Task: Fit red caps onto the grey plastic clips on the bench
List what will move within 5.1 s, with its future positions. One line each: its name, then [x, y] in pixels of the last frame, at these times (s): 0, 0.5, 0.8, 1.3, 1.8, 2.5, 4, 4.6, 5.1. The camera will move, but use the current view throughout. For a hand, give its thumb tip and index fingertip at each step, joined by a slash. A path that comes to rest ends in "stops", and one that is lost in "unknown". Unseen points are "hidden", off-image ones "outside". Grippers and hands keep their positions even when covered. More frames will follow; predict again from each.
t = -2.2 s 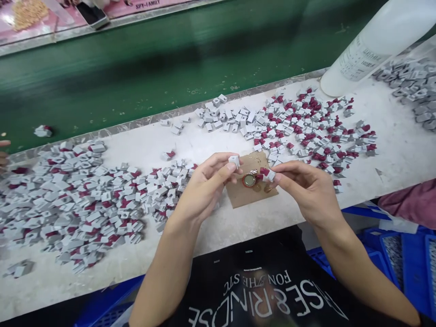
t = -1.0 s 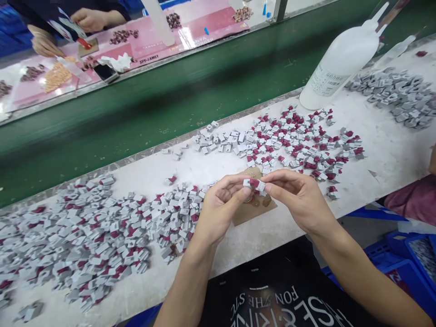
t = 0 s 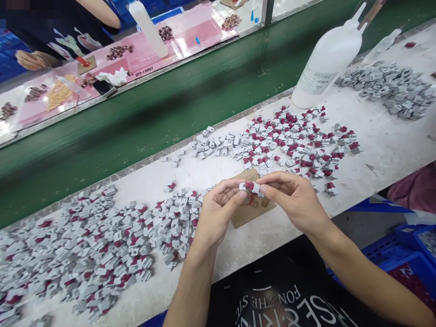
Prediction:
grey clip with red cap: [253, 187] [258, 187] [257, 191] [256, 187] [222, 152] [201, 114] [135, 159] stops
left hand: [251, 189]/[247, 183] [252, 189]/[249, 184] [255, 192]/[251, 187] [254, 192]/[250, 187] [225, 156]/[220, 157] [197, 116]/[195, 114] [196, 208]/[198, 199] [213, 201]/[213, 190] [216, 200]/[217, 187]
right hand: [256, 187]/[255, 186] [258, 186]/[258, 185] [255, 190]/[255, 190] [254, 188]/[250, 190] [263, 181]/[255, 179] [277, 178]/[271, 187] [261, 74]/[268, 70] [245, 118]/[244, 120] [278, 156]/[274, 148]

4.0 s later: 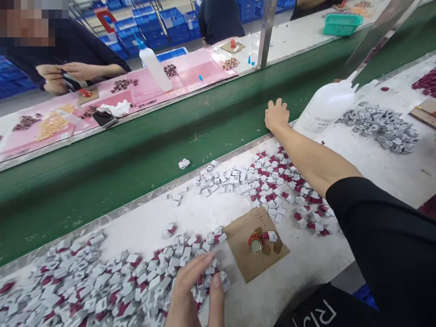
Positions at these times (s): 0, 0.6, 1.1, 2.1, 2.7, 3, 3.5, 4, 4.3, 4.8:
grey clip with red cap: hidden hidden [294, 192] [301, 234] [305, 224] [306, 225] [301, 234] [302, 242] [300, 239] [272, 250]
grey plastic clip: hidden hidden hidden hidden hidden hidden [255, 239] [253, 247] [237, 246] [238, 254]
left hand: [211, 271]/[213, 260] [228, 258]/[228, 243] [227, 249]/[227, 232] [228, 236]/[226, 232] [240, 203]/[240, 191] [242, 194]/[246, 188] [262, 242]/[256, 233] [261, 246]/[261, 234] [244, 246]/[245, 236] [248, 255]/[239, 244]
right hand: [263, 110]/[268, 105] [254, 156]/[252, 156] [291, 196]/[285, 186] [298, 237]/[296, 227] [298, 228]/[295, 222] [302, 233]/[301, 225] [298, 242]/[296, 228] [306, 247]/[297, 240] [304, 245]/[300, 241] [277, 253]/[271, 255]

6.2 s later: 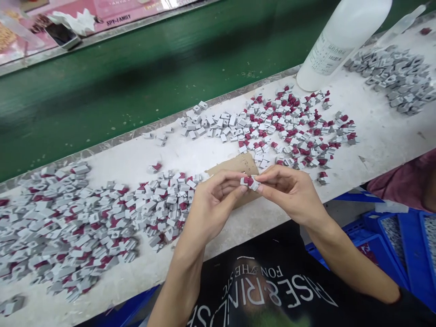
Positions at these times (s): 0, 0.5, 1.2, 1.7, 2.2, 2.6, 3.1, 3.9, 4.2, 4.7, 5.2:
grey clip with red cap: [251, 183] [257, 180] [213, 158] [215, 153] stops
grey clip with red cap: hidden hidden [275, 164] [267, 168] [270, 168] [272, 168] [264, 174] [250, 183] [245, 182] [243, 182] [255, 174]
grey plastic clip: hidden hidden hidden hidden hidden hidden [220, 170] [211, 175] [211, 179] [209, 178] [227, 176]
left hand: [251, 185]/[252, 179] [253, 181]/[253, 178] [213, 160]/[215, 157] [212, 185]/[216, 177] [200, 157]/[207, 147] [194, 142]/[193, 138] [229, 170]/[224, 167] [213, 169]/[215, 176] [208, 171]/[213, 175] [213, 182]/[215, 166] [235, 182]/[234, 171]
right hand: [250, 189]/[254, 181] [268, 176]/[265, 174] [271, 170]/[276, 161] [257, 176]/[264, 167] [268, 168]/[270, 163] [268, 173]/[271, 168] [258, 179]/[261, 173] [250, 180]/[249, 179] [249, 182]/[244, 181] [251, 185]/[240, 186] [258, 173]/[259, 171]

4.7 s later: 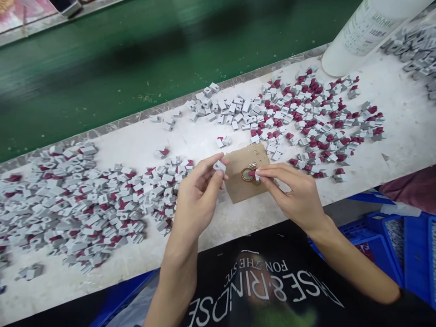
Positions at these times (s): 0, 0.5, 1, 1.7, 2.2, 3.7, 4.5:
grey clip with red cap: [255, 174] [269, 165] [270, 167] [263, 167] [217, 146] [224, 143] [224, 143]
grey plastic clip: [219, 166] [239, 166] [256, 168] [255, 165] hidden hidden hidden
grey plastic clip: hidden hidden hidden hidden hidden [211, 139] [243, 155]
grey clip with red cap: hidden hidden hidden hidden [280, 151] [293, 151] [283, 164]
left hand: [224, 171]/[226, 155] [248, 172]/[247, 160] [268, 172]/[266, 167] [266, 170]/[265, 166] [217, 148]/[217, 145] [215, 146]/[207, 139] [248, 157]/[247, 156]
right hand: [264, 177]/[252, 177] [274, 164]/[275, 162] [275, 166]/[272, 164] [270, 166]/[263, 164] [277, 157]/[273, 149] [293, 154]/[286, 145] [277, 172]/[283, 162]

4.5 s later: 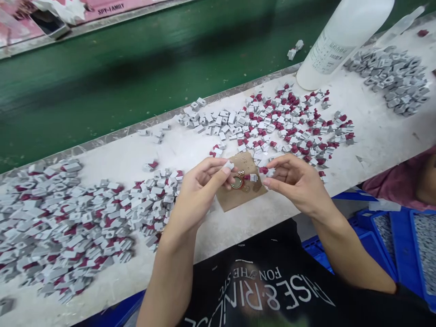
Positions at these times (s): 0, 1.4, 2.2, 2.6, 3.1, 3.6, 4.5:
grey plastic clip: [229, 166] [216, 174] [237, 167] [240, 169] hidden hidden hidden
grey clip with red cap: [267, 172] [243, 182] [250, 167] [248, 172] [198, 149] hidden hidden
left hand: [234, 167]/[234, 166] [223, 179]/[218, 173] [246, 170]/[243, 165] [249, 174]/[248, 171] [196, 151]/[198, 149] [216, 152]/[210, 144] [226, 153]/[224, 144]
right hand: [261, 180]/[267, 170] [245, 184]/[243, 182] [252, 169]/[252, 166] [249, 176]/[248, 171] [260, 132]/[258, 129] [220, 83]/[223, 68] [191, 86]/[190, 87]

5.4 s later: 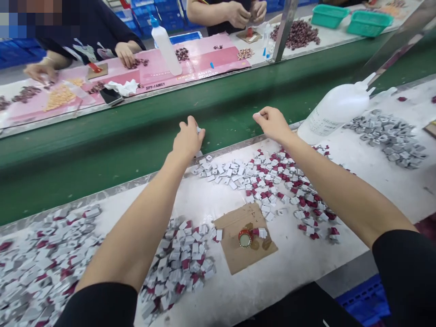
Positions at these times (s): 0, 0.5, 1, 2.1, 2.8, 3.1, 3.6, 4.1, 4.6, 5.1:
bunch of assembled grey clips: [199, 131] [189, 139] [149, 210] stops
grey plastic clip: hidden hidden hidden [264, 250] [246, 255] [231, 248] [231, 253] [234, 249] [236, 244] [236, 244]
grey clip with red cap: hidden [288, 149] [316, 184] [282, 244] [264, 252] [262, 247] [258, 247] [264, 242] [259, 246] [257, 249]
left hand: [203, 133]/[199, 127] [186, 136]/[182, 130] [181, 162]/[181, 161] [277, 251]/[278, 239] [258, 256]/[254, 245] [231, 244]/[232, 247] [235, 247]/[236, 247] [239, 243]/[242, 247] [245, 248]/[240, 241] [243, 248]/[239, 243]
right hand: [254, 116]/[255, 123] [277, 145]/[289, 160] [311, 180]/[313, 191] [282, 253]/[285, 237] [268, 257]/[269, 252] [267, 251]/[265, 252] [265, 250]/[258, 253] [267, 244]/[269, 240] [264, 247]/[264, 247] [262, 250]/[257, 254]

